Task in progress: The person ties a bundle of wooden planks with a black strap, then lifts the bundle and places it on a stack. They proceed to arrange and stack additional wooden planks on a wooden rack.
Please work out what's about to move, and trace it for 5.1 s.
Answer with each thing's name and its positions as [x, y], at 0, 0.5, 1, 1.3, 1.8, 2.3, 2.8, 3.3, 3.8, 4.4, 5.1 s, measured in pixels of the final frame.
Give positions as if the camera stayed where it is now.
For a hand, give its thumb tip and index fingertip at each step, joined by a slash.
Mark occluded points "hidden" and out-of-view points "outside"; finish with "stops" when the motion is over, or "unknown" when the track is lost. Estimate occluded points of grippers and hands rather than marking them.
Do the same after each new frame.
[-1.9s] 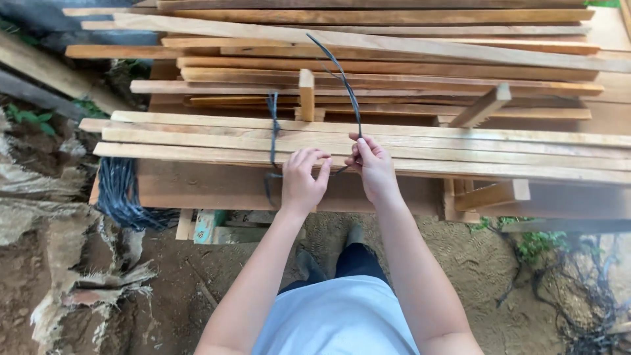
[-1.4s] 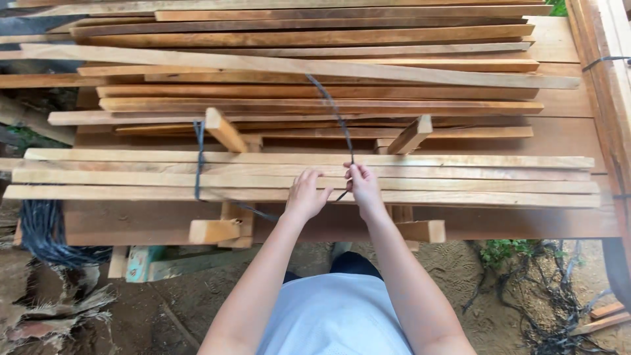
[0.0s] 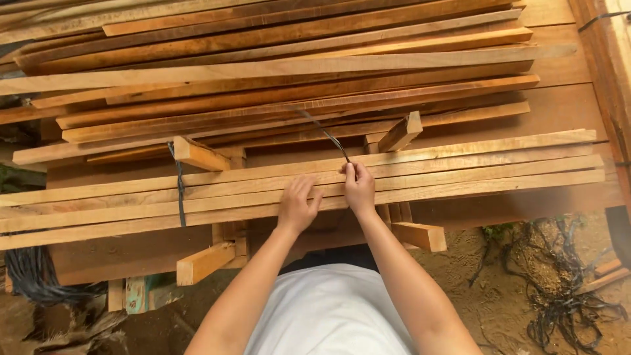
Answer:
black tying strap: [348, 164] [327, 169] [309, 180] [302, 175] [315, 210] [307, 235] [321, 221] [318, 165] [325, 159] [345, 142] [346, 176]
left hand: [323, 195]/[317, 178] [341, 200]/[340, 196] [285, 166]/[290, 167] [292, 180]/[302, 195] [319, 200]/[321, 203] [336, 267]/[326, 263] [314, 205]/[316, 207] [319, 160]/[304, 167] [335, 156]/[326, 164] [351, 137]/[354, 147] [330, 147]/[335, 159]
right hand: [347, 164]/[340, 168] [327, 168]/[321, 167] [333, 192]/[328, 180] [347, 187]/[322, 171] [337, 171]/[327, 178] [306, 233]/[309, 242] [326, 230]/[323, 236] [320, 229]/[320, 230] [319, 227]/[317, 239] [347, 222]/[342, 227] [345, 141]/[338, 140]

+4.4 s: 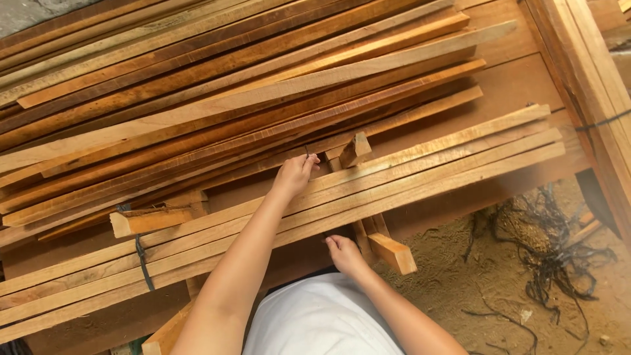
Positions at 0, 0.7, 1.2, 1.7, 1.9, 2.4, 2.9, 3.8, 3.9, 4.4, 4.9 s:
black tying strap: [309, 161] [315, 199] [303, 187] [313, 169] [308, 165] [306, 171] [304, 172] [309, 176] [309, 176] [307, 179] [304, 173]
left hand: [312, 158]/[319, 165] [294, 169]/[303, 179] [295, 171]/[304, 179] [296, 158]/[306, 163] [313, 165]/[316, 161] [297, 156]/[279, 164] [304, 167]/[306, 174] [307, 177]/[307, 177] [307, 177]/[307, 177] [306, 171]/[305, 177] [296, 162]/[304, 166]
right hand: [327, 240]/[324, 245] [303, 171]/[296, 169] [336, 142]/[339, 143] [314, 173]/[309, 172] [307, 178]/[305, 181] [307, 172]/[304, 178] [305, 174]/[301, 179] [314, 183]/[308, 175] [316, 183]/[309, 177] [312, 184]/[306, 177] [304, 175]/[300, 175]

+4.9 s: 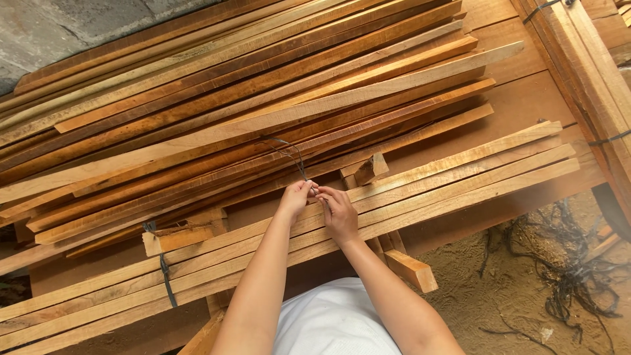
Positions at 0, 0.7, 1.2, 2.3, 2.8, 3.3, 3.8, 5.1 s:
black tying strap: [318, 194] [319, 203] stops
left hand: [309, 182]/[317, 186] [314, 180]/[318, 188] [323, 190]/[328, 193] [312, 183]/[318, 187] [322, 210]/[320, 204] [319, 208]/[318, 202] [321, 202]/[318, 202] [322, 198]/[323, 200]
right hand: [320, 198]/[316, 198] [319, 221]/[321, 222] [322, 219]/[324, 222] [317, 219]/[318, 220] stops

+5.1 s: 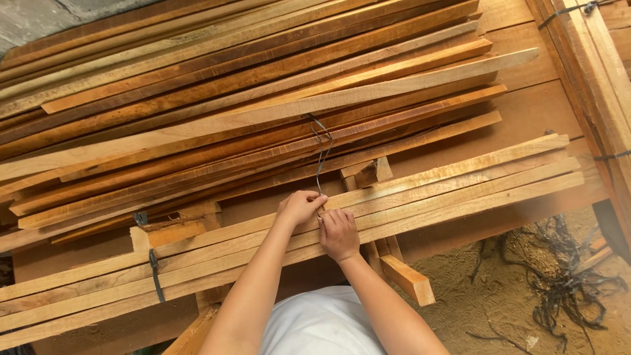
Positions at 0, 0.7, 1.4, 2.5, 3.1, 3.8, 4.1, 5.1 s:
black tying strap: [321, 207] [324, 189] [324, 206] [323, 207] [326, 199] [326, 210] [327, 196] [325, 198]
left hand: [323, 199]/[324, 201] [318, 182]/[323, 194] [322, 184]/[326, 193] [324, 189]/[328, 193] [322, 193]/[326, 192] [323, 190]/[328, 192] [320, 186]/[325, 188] [319, 179]/[320, 179]
right hand: [317, 218]/[321, 220] [327, 181]/[321, 196] [318, 223]/[320, 231] [315, 224]/[317, 228] [328, 174]/[321, 190] [325, 215]/[325, 229] [322, 191]/[318, 197] [326, 198]/[326, 190]

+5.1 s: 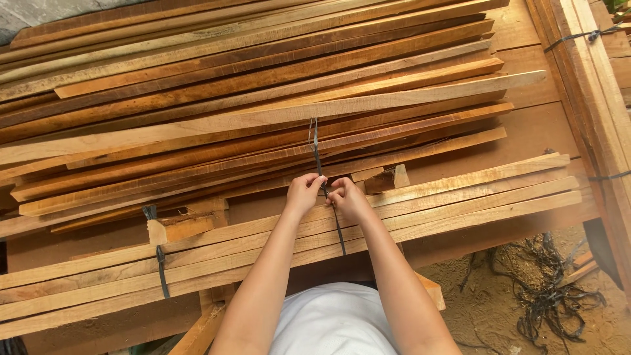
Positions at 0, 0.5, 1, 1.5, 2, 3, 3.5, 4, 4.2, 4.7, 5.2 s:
black tying strap: [328, 198] [330, 198] [330, 200] [330, 203] [331, 200] [332, 203] [334, 204] [335, 211] [334, 212] [330, 211] [330, 209]
left hand: [323, 179]/[324, 179] [327, 182]/[333, 179] [318, 202]/[320, 200] [321, 204]/[322, 202] [327, 200]/[328, 199] [327, 198]/[328, 197] [324, 198]/[324, 198] [318, 188]/[316, 189] [327, 184]/[324, 185] [333, 193]/[333, 194] [327, 188]/[328, 189]
right hand: [330, 199]/[330, 190] [327, 197]/[325, 197] [330, 197]/[328, 201] [330, 198]/[329, 203] [330, 204]/[333, 195] [333, 206]/[332, 201] [337, 208]/[333, 205] [339, 218]/[342, 215] [336, 219]/[341, 218] [330, 217]/[333, 218] [323, 215]/[328, 216]

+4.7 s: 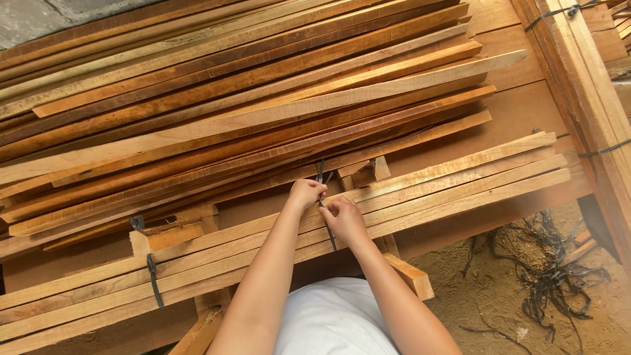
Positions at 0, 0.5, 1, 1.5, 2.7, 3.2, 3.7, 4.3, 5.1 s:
black tying strap: [322, 206] [322, 204] [322, 205] [323, 209] [330, 215] [336, 239] [354, 236] [356, 240] [371, 260]
bundle of pale wooden planks: [292, 238] [292, 238] [292, 238] [292, 238] [292, 238] [289, 248] [296, 265] [296, 264] [304, 278]
left hand: [325, 189]/[325, 191] [319, 185]/[320, 186] [315, 183]/[317, 184] [316, 174]/[316, 174] [276, 185]/[277, 188] [260, 218]/[259, 224] [268, 243]/[265, 237] [283, 278]/[266, 242] [298, 287]/[274, 264]
right hand: [322, 212]/[325, 213] [314, 210]/[321, 212] [319, 219]/[324, 217] [317, 192]/[322, 185] [292, 174]/[298, 174] [286, 213]/[307, 213] [304, 238]/[312, 225] [314, 271]/[316, 229] [320, 284]/[319, 254]

